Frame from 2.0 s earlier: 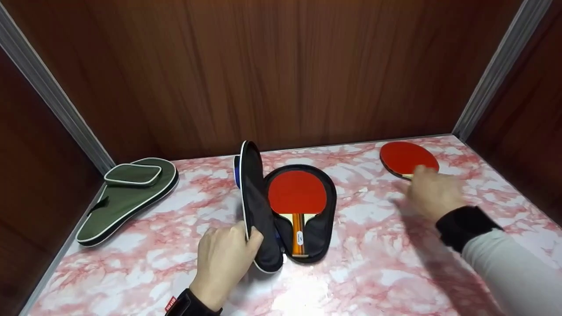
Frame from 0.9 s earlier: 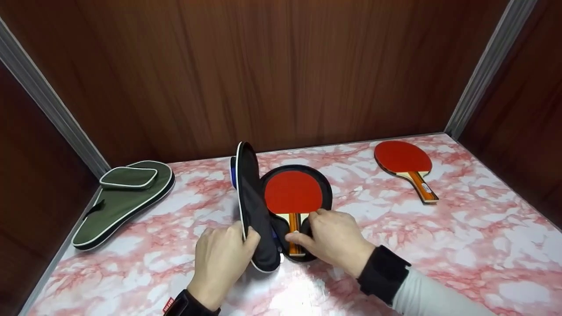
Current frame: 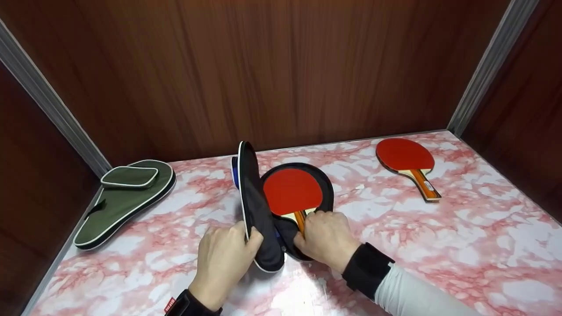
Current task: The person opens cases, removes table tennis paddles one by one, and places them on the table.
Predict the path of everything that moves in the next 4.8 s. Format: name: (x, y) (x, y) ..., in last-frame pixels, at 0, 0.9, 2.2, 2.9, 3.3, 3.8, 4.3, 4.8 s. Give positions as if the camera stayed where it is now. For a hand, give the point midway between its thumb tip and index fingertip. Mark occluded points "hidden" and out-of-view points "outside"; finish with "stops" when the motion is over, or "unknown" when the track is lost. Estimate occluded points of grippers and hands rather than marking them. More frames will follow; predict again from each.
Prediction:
red table tennis paddle: (293, 198) (299, 195) (363, 158) (397, 151) (412, 153) stops
right hand: (312, 231) (325, 219) (392, 180) (421, 175) (433, 178) stops

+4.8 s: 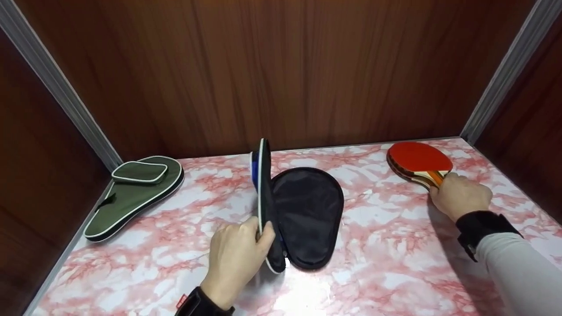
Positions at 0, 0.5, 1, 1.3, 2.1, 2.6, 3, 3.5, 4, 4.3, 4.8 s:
blue paddle case: (288, 212) (301, 205) (303, 209) (304, 212) (304, 215) (304, 216) (302, 214) (270, 193) (242, 181) (233, 179) (222, 180)
left hand: (267, 230) (305, 226) (320, 230) (320, 232) (325, 239) (324, 260) (323, 255) (294, 221) (265, 205) (255, 204) (244, 204)
right hand: (445, 188) (425, 182) (382, 197) (369, 199) (362, 202) (356, 202) (356, 202) (356, 202) (354, 205) stops

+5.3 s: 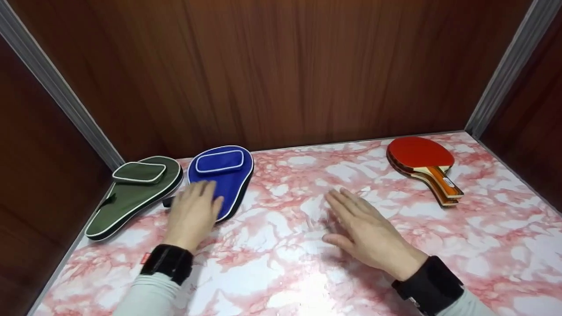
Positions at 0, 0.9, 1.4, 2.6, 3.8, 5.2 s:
green paddle case: (135, 193) (135, 193) (136, 190) (140, 188) (240, 181) (321, 235)
left hand: (222, 186) (148, 191) (135, 199) (149, 195) (239, 191) (324, 243)
right hand: (330, 212) (308, 242) (297, 259) (295, 257) (305, 243) (334, 213)

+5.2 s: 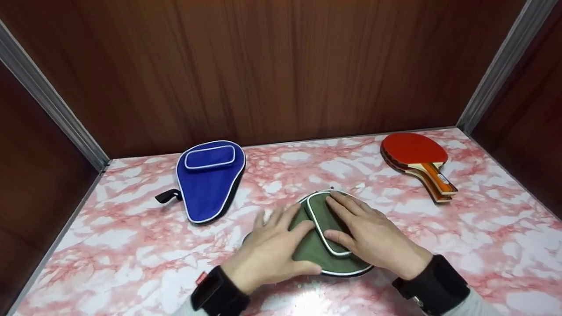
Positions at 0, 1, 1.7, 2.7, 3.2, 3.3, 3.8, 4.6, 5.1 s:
green paddle case: (318, 235) (317, 227) (326, 233) (321, 233) (317, 233) (315, 234) (311, 229) (305, 224) (305, 224)
left hand: (320, 242) (313, 227) (316, 238) (329, 230) (322, 240) (321, 238) (318, 230) (310, 224) (310, 224)
right hand: (329, 212) (351, 200) (330, 195) (349, 205) (345, 220) (343, 220) (352, 223) (361, 234) (362, 243)

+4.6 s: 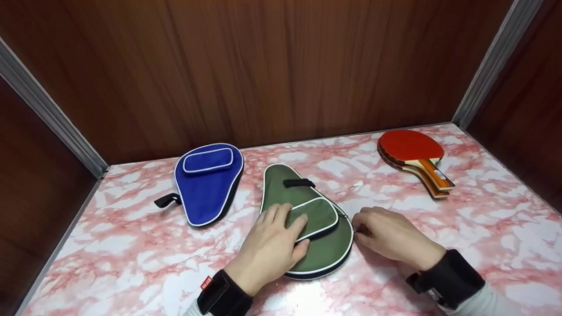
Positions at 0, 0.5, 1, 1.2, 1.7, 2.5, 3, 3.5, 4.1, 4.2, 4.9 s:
green paddle case: (304, 224) (305, 224) (305, 224) (304, 224) (305, 223) (303, 231) (306, 235) (307, 242) stops
left hand: (309, 224) (309, 224) (310, 224) (310, 225) (310, 224) (314, 234) (311, 262) (320, 266) (321, 266) unknown
right hand: (360, 232) (361, 240) (362, 251) (362, 255) (360, 263) (363, 256) (374, 238) (376, 236) (378, 243) (379, 246) (379, 262)

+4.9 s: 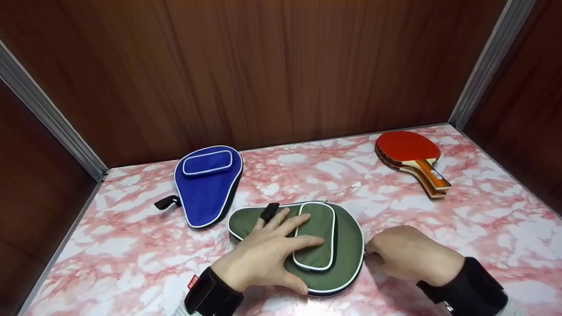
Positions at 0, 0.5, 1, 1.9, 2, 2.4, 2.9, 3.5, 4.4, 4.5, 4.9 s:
green paddle case: (306, 242) (305, 238) (305, 237) (305, 237) (305, 237) (306, 231) (307, 232) (306, 231) (305, 230) (305, 229) (303, 223)
left hand: (320, 263) (304, 244) (305, 245) (307, 245) (306, 244) (309, 238) (309, 241) (309, 238) (310, 237) (311, 236) (314, 228)
right hand: (377, 261) (374, 236) (375, 235) (377, 261) (377, 261) (374, 241) (373, 238) (369, 230) (368, 248) (365, 251) (362, 244)

